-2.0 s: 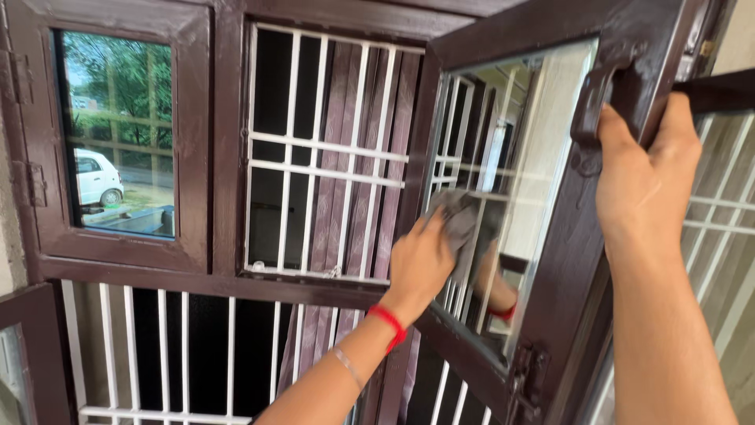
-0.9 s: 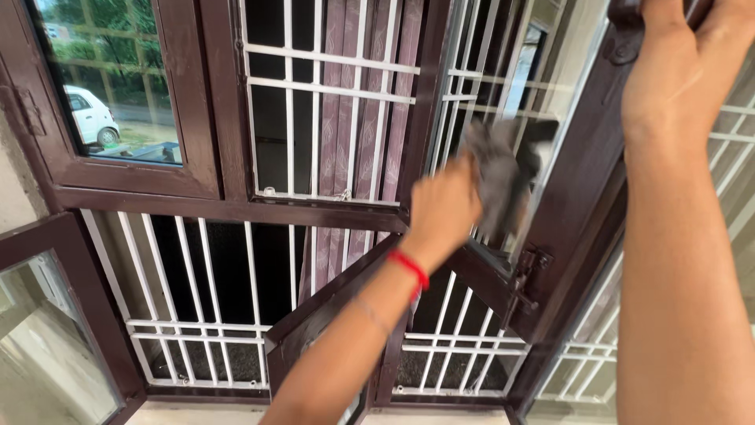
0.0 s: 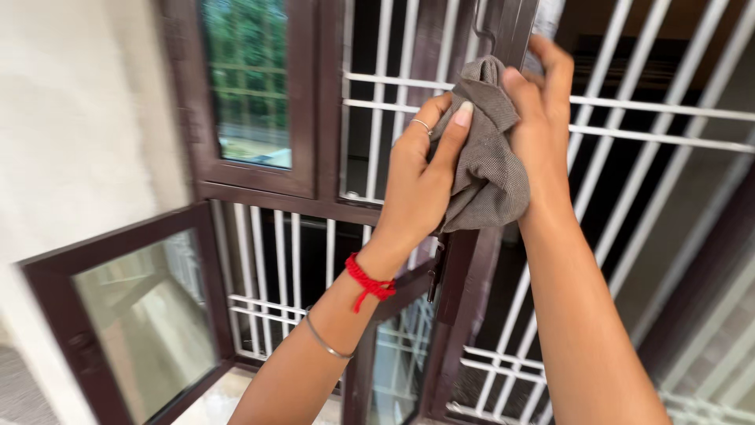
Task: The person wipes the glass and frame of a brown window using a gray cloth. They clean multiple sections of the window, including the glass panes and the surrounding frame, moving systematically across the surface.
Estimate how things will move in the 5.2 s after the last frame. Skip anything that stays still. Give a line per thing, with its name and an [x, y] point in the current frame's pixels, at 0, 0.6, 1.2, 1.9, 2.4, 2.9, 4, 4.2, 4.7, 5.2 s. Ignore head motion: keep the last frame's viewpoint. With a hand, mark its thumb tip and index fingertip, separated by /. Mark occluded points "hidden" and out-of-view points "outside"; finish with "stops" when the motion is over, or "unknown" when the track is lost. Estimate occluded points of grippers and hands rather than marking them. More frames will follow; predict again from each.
gray cloth: [484, 148] [545, 183] [527, 35] [493, 53] [458, 154] [482, 114] [461, 11] [497, 8] [474, 177] [484, 71]
small brown-framed glass window sash: [490, 106] [485, 104] [479, 93] [478, 102] [478, 111] [471, 100] [441, 103] [440, 95] [453, 101] [457, 100]
left hand: [469, 113]/[476, 99] [525, 96]/[460, 13] [500, 82]/[474, 71] [469, 78]/[434, 71] [448, 78]/[431, 66] [423, 77]/[414, 69] [415, 80]/[405, 70] [415, 79]/[409, 70] [420, 77]/[408, 70] [420, 84]/[402, 73]
right hand: [522, 77]/[538, 38] [562, 170]/[593, 144] [516, 40]/[523, 23] [505, 70]/[506, 39] [455, 175]/[475, 131] [480, 130]/[491, 93] [471, 54]/outside [504, 46]/outside [474, 196]/[485, 162] [483, 115]/[489, 62]

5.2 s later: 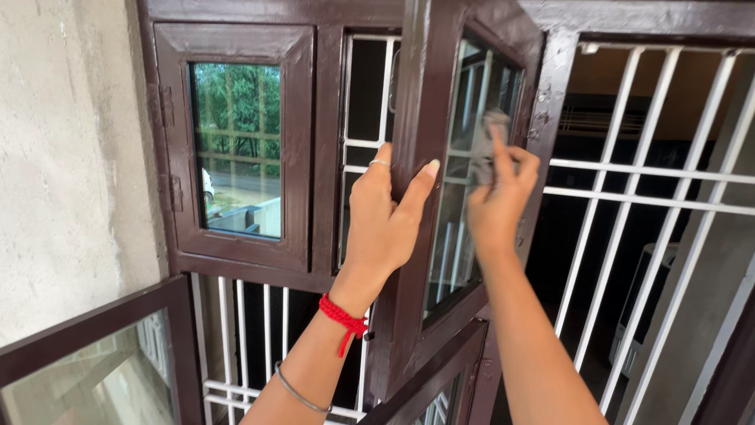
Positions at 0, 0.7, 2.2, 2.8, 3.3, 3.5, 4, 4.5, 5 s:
gray cloth: [487, 148] [460, 155] [445, 326] [453, 312] [474, 289] [467, 295] [454, 313] [480, 283] [458, 219]
small brown-framed glass window sash: [472, 183] [466, 186] [458, 191] [461, 189] [449, 198] [448, 200] [451, 198] [455, 190] [463, 186]
left hand: [433, 168]/[409, 154] [431, 166]/[406, 150] [430, 173]/[393, 147] [427, 233]/[421, 225] [423, 235]/[417, 229] [424, 235]/[417, 229] [427, 235]/[412, 224] [430, 237]/[413, 225] [428, 244]/[419, 232]
right hand: [488, 190]/[492, 140] [473, 191]/[466, 137] [466, 340]/[440, 309] [469, 325]/[457, 302] [485, 298]/[473, 278] [481, 301]/[467, 282] [467, 321]/[457, 302] [488, 298]/[487, 272] [465, 241]/[473, 209]

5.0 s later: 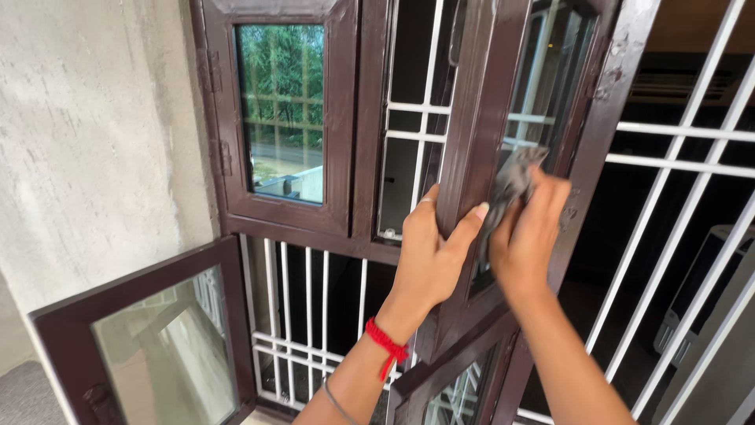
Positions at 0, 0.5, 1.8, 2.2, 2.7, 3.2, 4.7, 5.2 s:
gray cloth: [513, 183] [514, 180] [557, 35] [578, 13] outside outside [572, 149] [526, 237]
small brown-framed glass window sash: [526, 144] [524, 146] [545, 153] [538, 155] [540, 147] [539, 142] [540, 132] [539, 131]
left hand: [482, 207]/[471, 195] [484, 208]/[467, 193] outside outside outside outside [497, 113]/[468, 103] [495, 109]/[457, 92]
right hand: [519, 207]/[532, 171] [513, 210]/[525, 177] [560, 66]/[570, 28] [588, 28]/outside outside outside [578, 135]/[575, 144] [535, 230]/[533, 238]

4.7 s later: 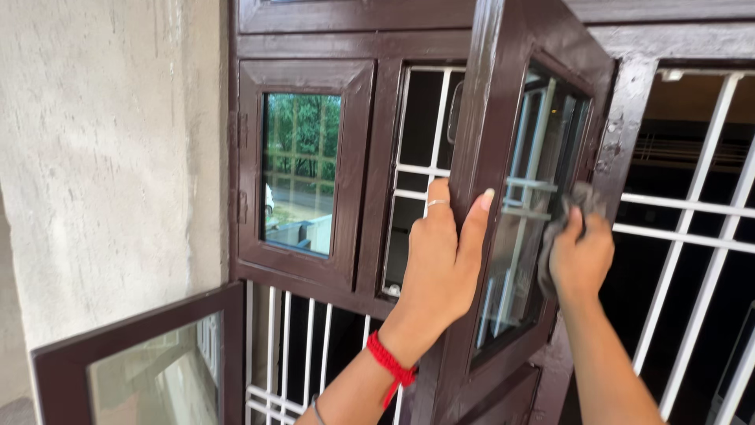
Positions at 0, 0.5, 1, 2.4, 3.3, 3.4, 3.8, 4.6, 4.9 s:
gray cloth: [569, 224] [528, 310] [530, 356] [503, 161] [513, 197] [499, 263] [501, 218] [478, 312] [491, 261]
left hand: [484, 200]/[461, 187] [484, 195]/[452, 177] [479, 195]/[459, 179] [420, 203]/[461, 187] [461, 223]/[457, 207] stops
right hand: [573, 213]/[572, 220] [536, 304]/[535, 311] [535, 344]/[529, 351] [503, 187]/[498, 157] [511, 232]/[508, 212] [502, 281]/[498, 253] [498, 235]/[493, 210] [484, 306]/[478, 283] [493, 267]/[483, 254]

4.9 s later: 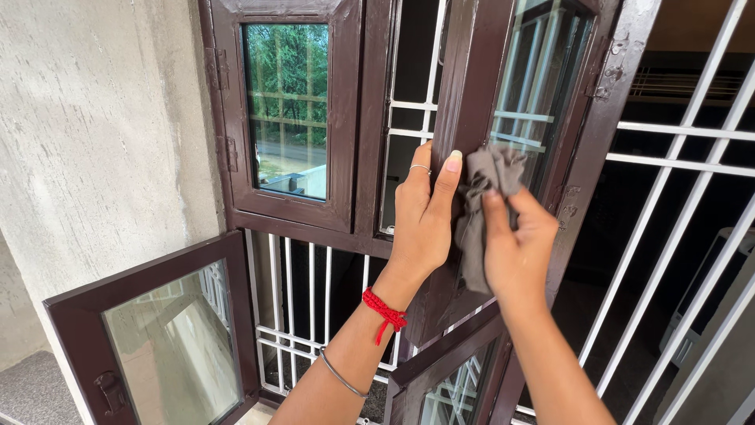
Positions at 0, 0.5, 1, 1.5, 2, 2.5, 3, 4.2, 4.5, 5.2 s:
gray cloth: [486, 195] [487, 202] [484, 212] [474, 251] [470, 268] [546, 148] [539, 57] [570, 112] [534, 223] [574, 168]
small brown-framed glass window sash: [521, 144] [521, 144] [521, 145] [521, 144] [522, 143] [528, 137] [529, 165] [528, 151] [523, 149] [526, 124]
left hand: [455, 155]/[456, 143] [455, 157]/[452, 147] [453, 158]/[444, 145] [453, 158]/[449, 147] [454, 160]/[443, 147] [456, 154]/[447, 145] [510, 30]/[466, 7] [502, 11]/outside [486, 39]/[451, 6] [480, 86]/[451, 70]
right hand: [488, 201]/[479, 189] [494, 207]/[487, 184] [491, 214]/[487, 185] [483, 247]/[482, 222] [481, 261]/[480, 238] [553, 145]/[563, 118] [546, 75]/[544, 62] [575, 115]/[575, 97] [537, 226]/[543, 219] [581, 164]/[589, 134]

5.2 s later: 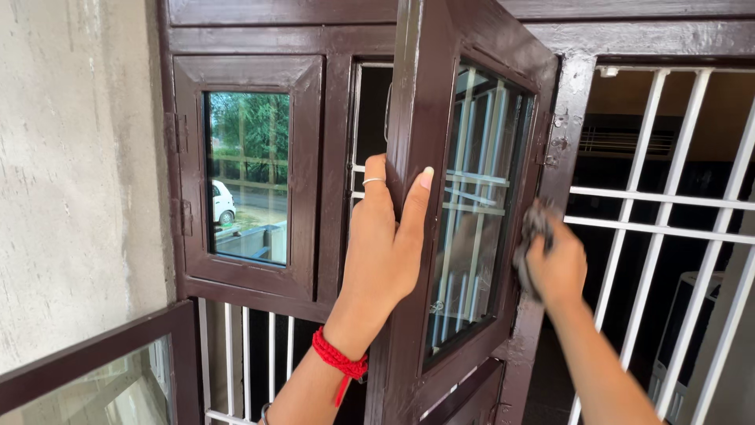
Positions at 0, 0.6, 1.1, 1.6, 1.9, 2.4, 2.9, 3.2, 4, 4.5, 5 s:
gray cloth: [534, 238] [541, 236] [541, 188] [535, 204] [529, 222] [598, 258] [548, 207] [517, 302] [473, 334] [501, 331] [485, 351]
small brown-framed glass window sash: [474, 213] [477, 213] [472, 213] [472, 216] [474, 219] [479, 221] [473, 220] [468, 223] stops
left hand: [426, 178]/[400, 159] [426, 182]/[400, 159] [423, 181]/[402, 161] [424, 181]/[399, 159] [426, 176]/[403, 157] [427, 177]/[406, 160] [427, 183]/[405, 167] [423, 189]/[402, 174] [421, 200]/[404, 165] [423, 201]/[404, 171] [427, 202]/[407, 172]
right hand: [541, 236]/[544, 207] [552, 234]/[553, 213] [548, 186]/[551, 180] [547, 192]/[545, 190] [541, 215]/[549, 218] [565, 265]/[561, 265] [567, 195]/[578, 182] [525, 298]/[537, 280] [470, 327]/[481, 321] [508, 331]/[507, 317] [490, 323]/[481, 309]

